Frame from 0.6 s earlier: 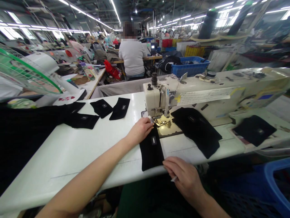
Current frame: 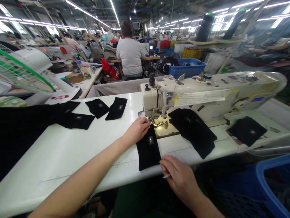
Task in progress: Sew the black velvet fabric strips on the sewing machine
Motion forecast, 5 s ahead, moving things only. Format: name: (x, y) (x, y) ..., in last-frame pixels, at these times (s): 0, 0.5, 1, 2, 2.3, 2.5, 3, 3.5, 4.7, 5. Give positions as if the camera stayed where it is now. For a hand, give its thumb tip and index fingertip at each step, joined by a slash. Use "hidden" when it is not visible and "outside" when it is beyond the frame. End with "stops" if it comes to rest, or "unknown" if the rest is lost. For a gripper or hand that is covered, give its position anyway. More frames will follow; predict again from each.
black velvet strip with label: (148, 148) (149, 146) (148, 140) (146, 129) (145, 124) (144, 122) (141, 115) (139, 111) (133, 107) (133, 107)
black velvet strip with label: hidden hidden hidden hidden hidden (193, 130) (189, 128) (190, 127) (154, 152) (147, 150)
small metal thread snips: (167, 176) (167, 176) (166, 177) (161, 153) (160, 147) (162, 142) (194, 122) (203, 120) (172, 150) (168, 164)
left hand: (150, 127)/(151, 127) (148, 126)/(151, 124) (155, 173)/(162, 166) (154, 155)/(159, 151) (153, 148)/(158, 144) (153, 144)/(157, 141) (151, 135)/(155, 133) (150, 129)/(153, 127) (147, 128)/(150, 131) (149, 124)/(151, 126)
right hand: (166, 167)/(160, 165) (170, 166)/(160, 163) (169, 167)/(159, 160) (163, 150)/(157, 147) (161, 144)/(156, 141) (165, 140)/(159, 137) (191, 120)/(193, 119) (197, 118)/(198, 118) (162, 148)/(166, 151) (160, 159)/(158, 152)

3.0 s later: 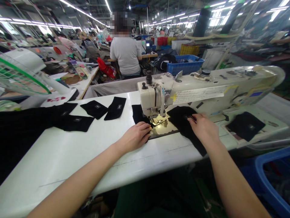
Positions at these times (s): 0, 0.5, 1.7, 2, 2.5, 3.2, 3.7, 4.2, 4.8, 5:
black velvet strip with label: (140, 115) (138, 110) (130, 107) stops
black velvet strip with label: (188, 125) (189, 125) (154, 152) (147, 150) (148, 151) (147, 149) (147, 146) (147, 143) (146, 132) (145, 129)
small metal thread snips: (193, 119) (202, 117) (172, 149) (168, 162) (167, 179) (165, 172) (163, 168) (165, 174) (163, 164) (161, 157)
left hand: (151, 134)/(154, 132) (149, 128)/(152, 126) (146, 127)/(149, 130) (148, 124)/(150, 125) (150, 127)/(150, 128) (149, 126)/(151, 125) (148, 125)/(151, 125) (152, 146)/(155, 145) (153, 154)/(157, 151) (152, 150)/(156, 146)
right hand: (190, 118)/(192, 117) (196, 116)/(197, 116) (162, 147)/(166, 150) (160, 158)/(158, 151) (171, 170)/(156, 164) (169, 165)/(160, 166) (167, 162)/(160, 165) (168, 166)/(159, 163) (168, 160)/(159, 157) (164, 154)/(158, 152)

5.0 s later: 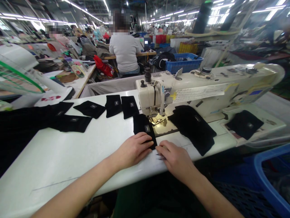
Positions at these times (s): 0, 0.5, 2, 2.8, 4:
black velvet strip with label: (144, 128) (142, 121) (135, 108) (134, 131) (131, 133)
small metal thread snips: (161, 157) (157, 142) (159, 142) (153, 157) (153, 144)
left hand: (151, 150)/(155, 146) (149, 139)/(153, 135) (145, 124)/(149, 121) (141, 151)/(147, 146) (131, 115)/(132, 112)
right hand: (164, 154)/(157, 152) (158, 140)/(154, 139) (160, 140)/(156, 137) (154, 153)/(147, 146) (150, 144)/(148, 137)

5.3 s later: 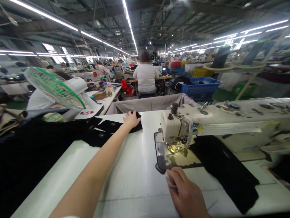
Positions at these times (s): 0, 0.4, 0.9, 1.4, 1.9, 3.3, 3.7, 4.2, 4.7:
black velvet strip with label: (134, 122) (127, 120) (128, 126) stops
black velvet strip with label: (227, 170) (227, 170) (221, 163) (244, 189) (182, 202) (170, 182) stops
small metal thread snips: (171, 183) (205, 179) (245, 163) (268, 168) (217, 208) outside outside outside outside
left hand: (140, 119)/(134, 112) (132, 124)/(130, 118) (183, 172)/(190, 169) (247, 199)/(246, 166) (174, 160)/(171, 154) (169, 151)/(170, 150) stops
right hand: (171, 179)/(166, 172) (199, 169)/(194, 165) (233, 162)/(239, 170) (246, 163)/(236, 159) (199, 205)/(196, 206) (191, 212)/(183, 205) stops

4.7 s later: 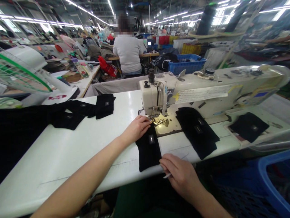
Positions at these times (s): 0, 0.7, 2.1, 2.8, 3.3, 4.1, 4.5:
black velvet strip with label: (148, 148) (148, 138) (144, 119) (139, 109) (138, 108) (128, 105) (128, 105)
black velvet strip with label: (198, 131) (198, 131) (198, 131) (198, 131) (193, 131) (171, 145) (150, 150)
small metal thread snips: (167, 176) (168, 177) (156, 139) (189, 132) (202, 127) (192, 146) (170, 166)
left hand: (150, 126)/(153, 125) (154, 166)/(162, 161) (151, 141)/(155, 136) (149, 128)/(152, 124) (148, 125)/(152, 124) (148, 121)/(147, 126) (150, 125)/(150, 126)
right hand: (166, 165)/(159, 163) (172, 170)/(160, 160) (159, 137)/(154, 135) (185, 129)/(184, 126) (195, 127)/(202, 128) (178, 141)/(180, 144) (163, 161)/(160, 153)

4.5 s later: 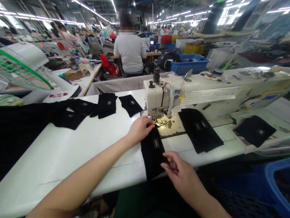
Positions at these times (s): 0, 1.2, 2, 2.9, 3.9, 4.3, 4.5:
black velvet strip with label: (153, 152) (151, 149) (151, 140) (148, 127) (144, 113) (142, 109) (141, 109)
small metal thread snips: (174, 170) (169, 175) (169, 176) (164, 153) (164, 145) (171, 145) (186, 137)
left hand: (153, 126)/(153, 127) (152, 125)/(153, 126) (159, 172)/(163, 169) (155, 154)/(161, 149) (152, 133)/(156, 130) (151, 129)/(155, 127) (151, 128)/(155, 125)
right hand: (166, 164)/(163, 156) (173, 166)/(163, 166) (173, 170)/(162, 162) (168, 151)/(159, 145) (168, 143)/(161, 138) (174, 143)/(166, 137) (188, 135)/(181, 130)

